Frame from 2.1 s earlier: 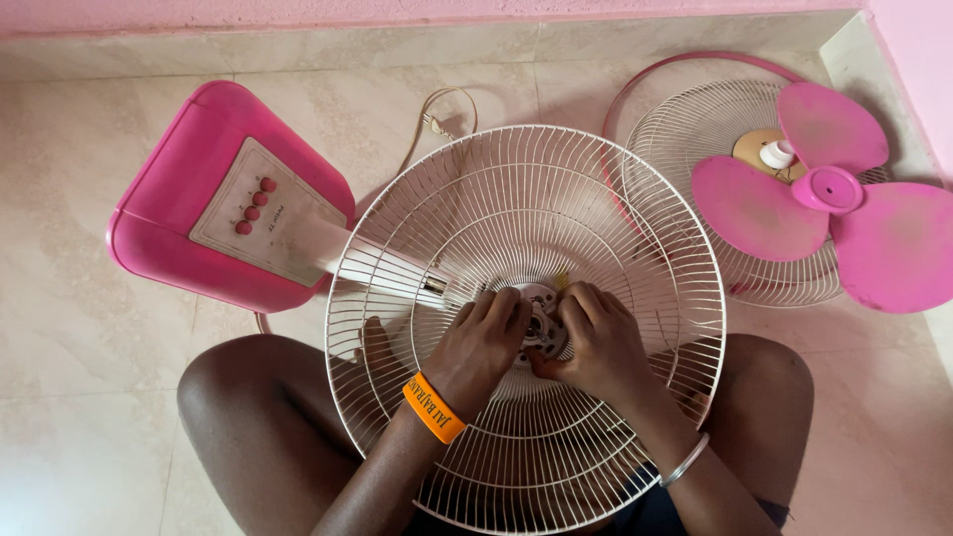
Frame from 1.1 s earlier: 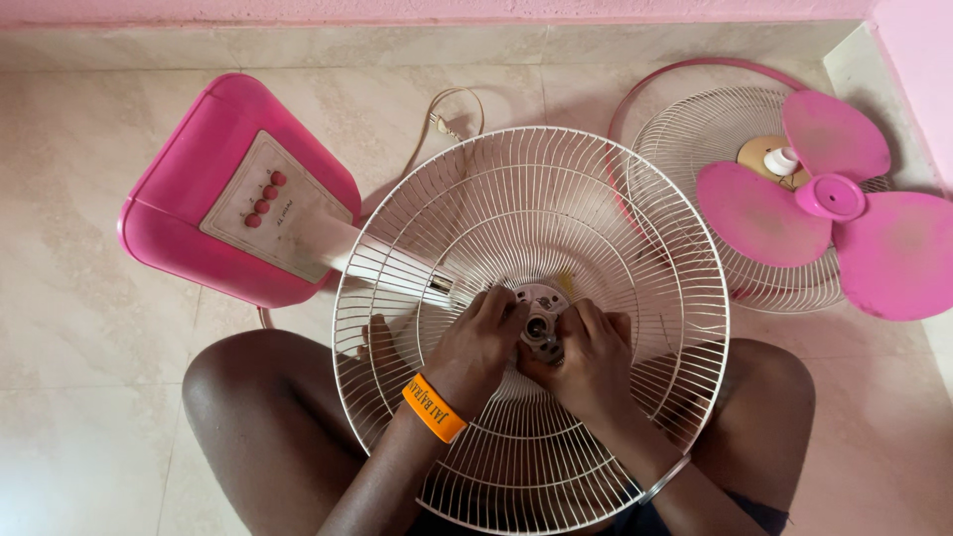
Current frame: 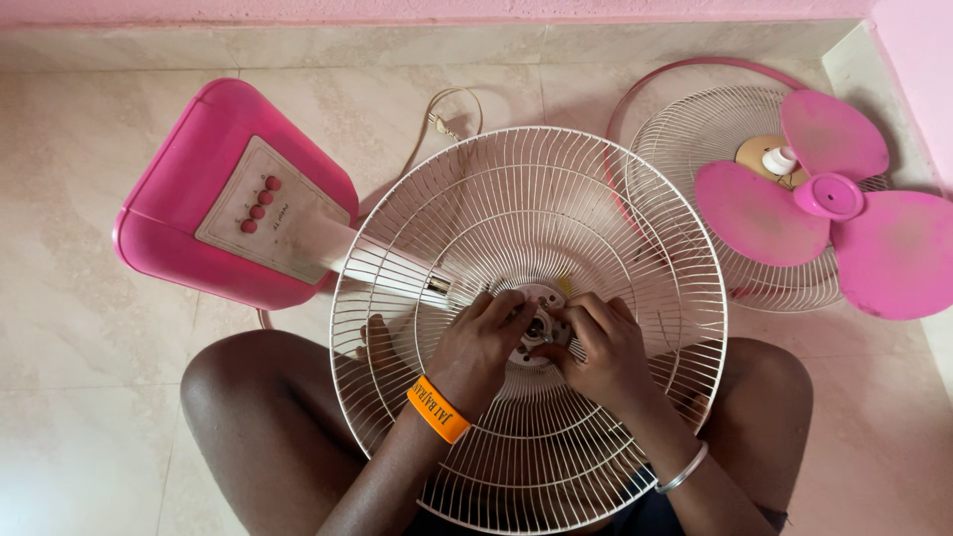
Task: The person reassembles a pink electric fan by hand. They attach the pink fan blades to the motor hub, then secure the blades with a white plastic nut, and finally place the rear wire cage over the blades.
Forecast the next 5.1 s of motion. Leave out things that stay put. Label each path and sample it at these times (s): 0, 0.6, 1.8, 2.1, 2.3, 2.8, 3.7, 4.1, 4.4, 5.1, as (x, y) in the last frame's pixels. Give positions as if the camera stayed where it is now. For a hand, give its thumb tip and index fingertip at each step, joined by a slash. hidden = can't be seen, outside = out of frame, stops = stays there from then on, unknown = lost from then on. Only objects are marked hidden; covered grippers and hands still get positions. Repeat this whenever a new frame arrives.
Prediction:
left hand: (502, 335)/(533, 297) (504, 334)/(541, 300) (522, 355)/(525, 297) (505, 334)/(528, 294) (497, 337)/(528, 294) (499, 340)/(531, 294) (504, 335)/(536, 288) (504, 335)/(535, 289) (509, 332)/(536, 293) (538, 301)/(572, 278)
right hand: (538, 354)/(557, 320) (522, 363)/(560, 325) (542, 358)/(551, 306) (537, 356)/(556, 313) (526, 354)/(557, 334) (541, 356)/(557, 330) (546, 341)/(546, 307) (537, 352)/(546, 309) (543, 352)/(550, 311) (642, 298)/(649, 277)

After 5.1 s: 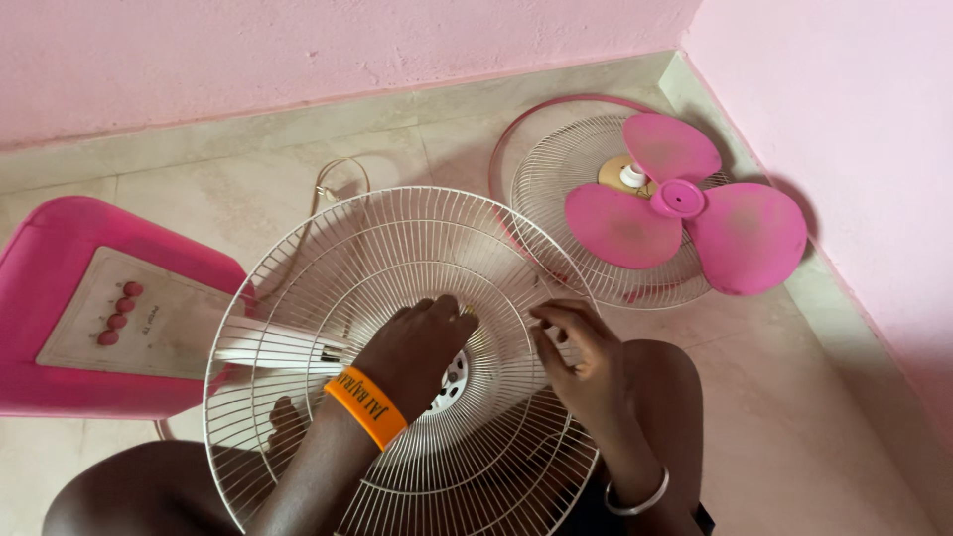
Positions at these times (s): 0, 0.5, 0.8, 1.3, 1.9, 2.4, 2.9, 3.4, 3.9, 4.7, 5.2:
pink three-blade fan propeller: (679, 199) (679, 199) (679, 199) (679, 199) (675, 206) (677, 208) (671, 210) (671, 212) (672, 211) (682, 192) (667, 173)
left hand: (435, 355)/(465, 326) (585, 248)/(593, 237) (599, 228)/(605, 212) (624, 218)/(614, 188) (639, 212)/(627, 196) (628, 236)/(623, 208) (628, 240)/(611, 205) (628, 241)/(606, 203) (629, 240)/(604, 205) (631, 219)/(608, 186) (613, 205)/(586, 170)
right hand: (534, 333)/(534, 312) (632, 280)/(636, 271) (672, 258)/(673, 253) (714, 261)/(732, 251) (737, 288)/(783, 300) (736, 294)/(750, 287) (715, 305)/(733, 290) (709, 312)/(732, 297) (712, 308)/(729, 295) (722, 296)/(740, 286) (723, 279)/(731, 265)

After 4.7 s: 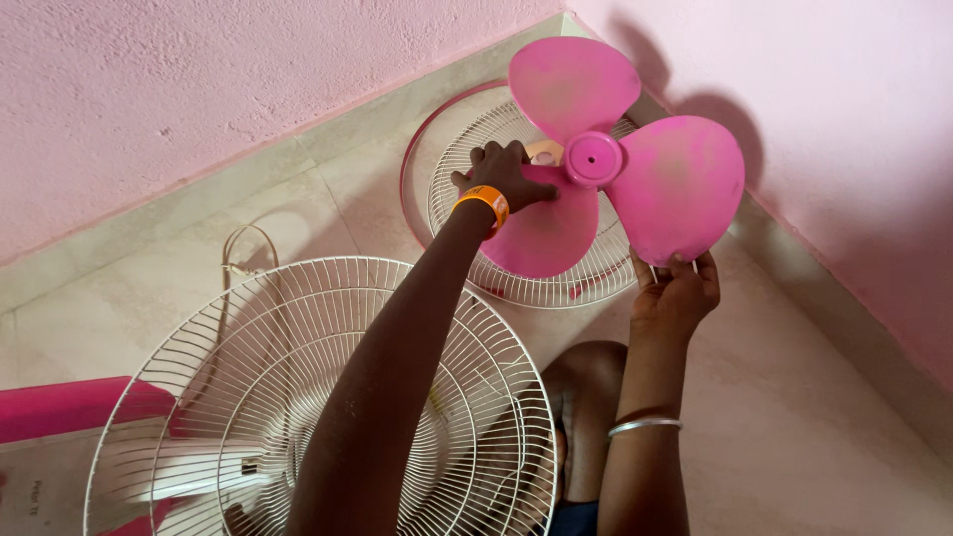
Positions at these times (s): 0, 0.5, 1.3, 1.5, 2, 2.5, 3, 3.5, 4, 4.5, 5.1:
pink three-blade fan propeller: (593, 161) (562, 152) (483, 152) (468, 167) (432, 213) (407, 248) (377, 301) (359, 368) (356, 443) (362, 482) (380, 491)
left hand: (555, 199)/(524, 168) (526, 195)/(490, 161) (444, 212)/(397, 176) (429, 231)/(379, 190) (404, 283)/(347, 247) (379, 323)/(321, 291) (352, 381)/(292, 348) (338, 454)/(272, 423) (339, 533)/(276, 514) outside outside
right hand: (675, 253)/(692, 235) (663, 246)/(668, 226) (621, 256)/(624, 222) (610, 271)/(613, 231) (600, 297)/(601, 256) (590, 310)/(579, 253) (578, 314)/(567, 295) (569, 349)/(554, 333) (570, 404)/(551, 389) (576, 430)/(560, 409) (586, 437)/(572, 415)

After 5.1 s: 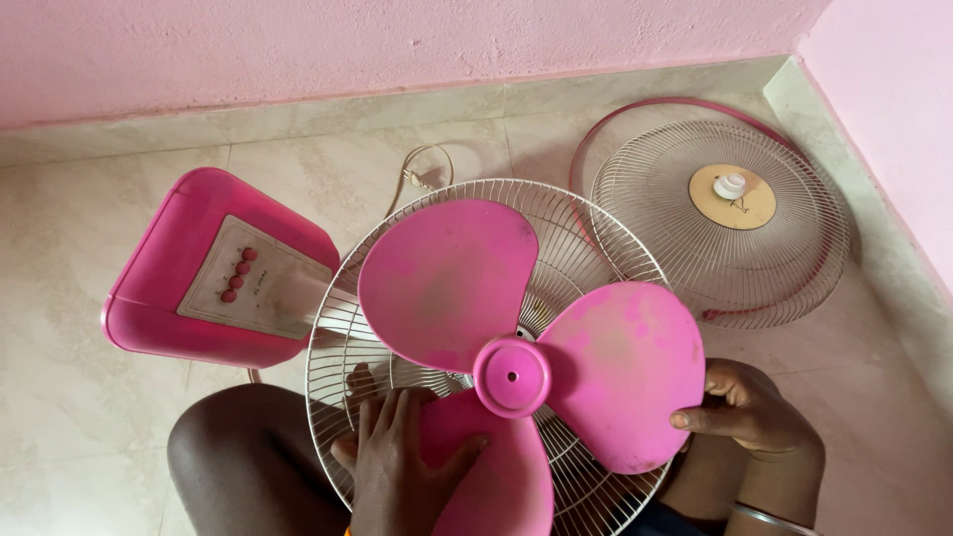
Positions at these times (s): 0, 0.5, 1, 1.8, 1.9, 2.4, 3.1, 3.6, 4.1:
left hand: (483, 442)/(430, 396) (483, 460)/(433, 411) (485, 456)/(433, 405) (487, 452)/(435, 404) (488, 452)/(436, 405) (490, 449)/(439, 398) (497, 396)/(480, 374) (496, 389)/(480, 382) (502, 393)/(485, 388)
right hand: (681, 422)/(670, 402) (677, 431)/(668, 413) (678, 425)/(669, 410) (687, 423)/(671, 394) (685, 421)/(670, 395) (684, 420)/(669, 395) (677, 381)/(669, 323) (608, 410)/(602, 405) (541, 462)/(542, 413)

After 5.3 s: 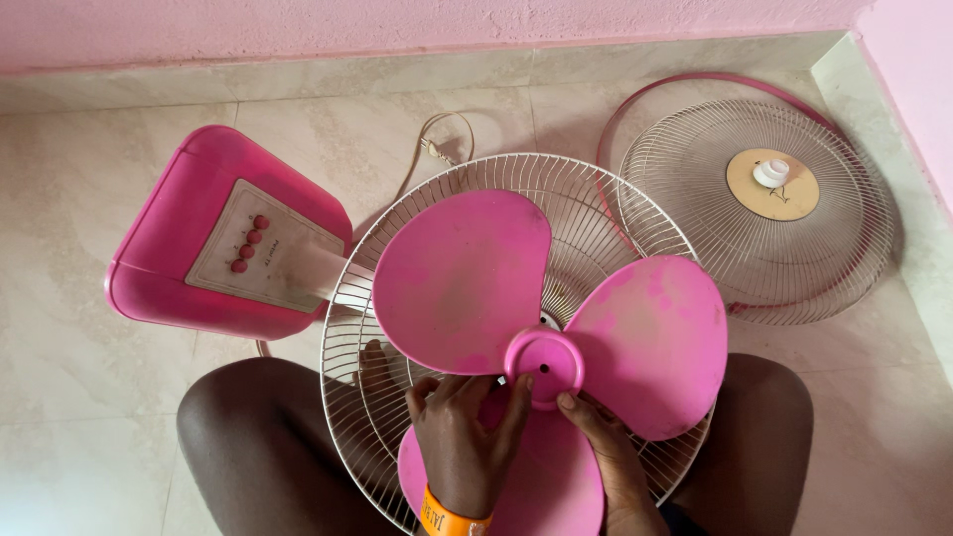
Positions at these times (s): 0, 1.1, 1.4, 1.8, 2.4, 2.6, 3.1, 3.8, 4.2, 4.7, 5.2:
left hand: (528, 381)/(509, 384) (524, 407)/(508, 382) (520, 427)/(521, 364) (543, 397)/(535, 366) (539, 397)/(530, 366) (537, 396)/(526, 366) (523, 397)/(510, 366) (530, 402)/(516, 375) (537, 403)/(518, 367) (506, 507)/(512, 470) (518, 365)/(486, 338)
right hand: (568, 399)/(566, 381) (577, 389)/(569, 367) (575, 388)/(567, 361) (578, 381)/(569, 358) (576, 379)/(567, 361) (577, 378)/(568, 356) (577, 380)/(572, 370) (593, 373)/(578, 341) (629, 401)/(620, 386) (626, 389)/(620, 379) (620, 363)/(613, 342)

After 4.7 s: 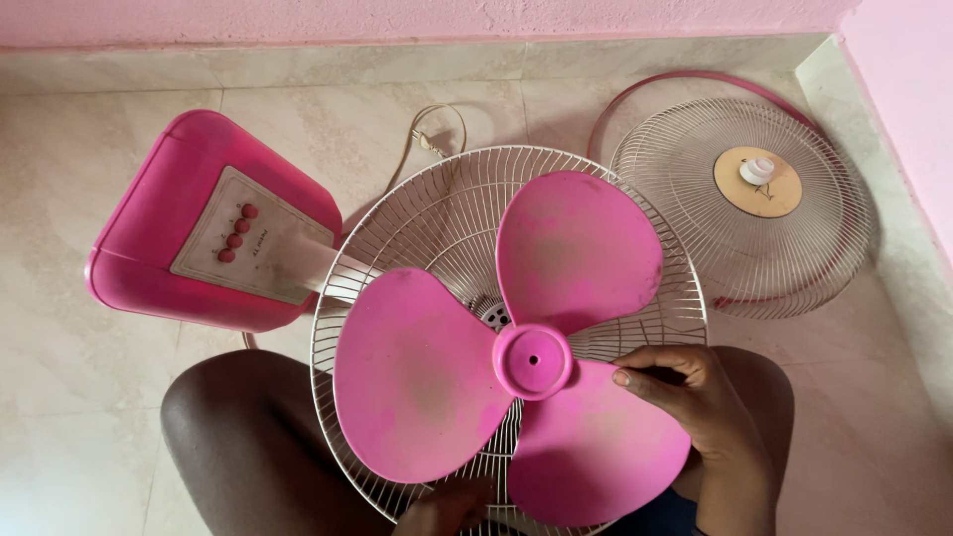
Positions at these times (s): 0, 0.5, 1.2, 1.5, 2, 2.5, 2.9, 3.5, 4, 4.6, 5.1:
left hand: (497, 501)/(504, 464) (514, 361)/(482, 333) (508, 367)/(495, 362) (507, 369)/(497, 366) (508, 365)/(494, 367) (509, 377)/(492, 376) (500, 399)/(486, 382) (471, 406)/(460, 404) (491, 401)/(510, 345) (494, 400)/(507, 346) (496, 395)/(506, 346)
right hand: (619, 385)/(614, 375) (615, 359)/(608, 338) (540, 355)/(534, 322) (539, 344)/(526, 323) (544, 339)/(515, 321) (541, 341)/(506, 328) (531, 341)/(498, 334) (553, 372)/(556, 351) (552, 372)/(556, 330) (539, 372)/(540, 322) (536, 365)/(536, 317)

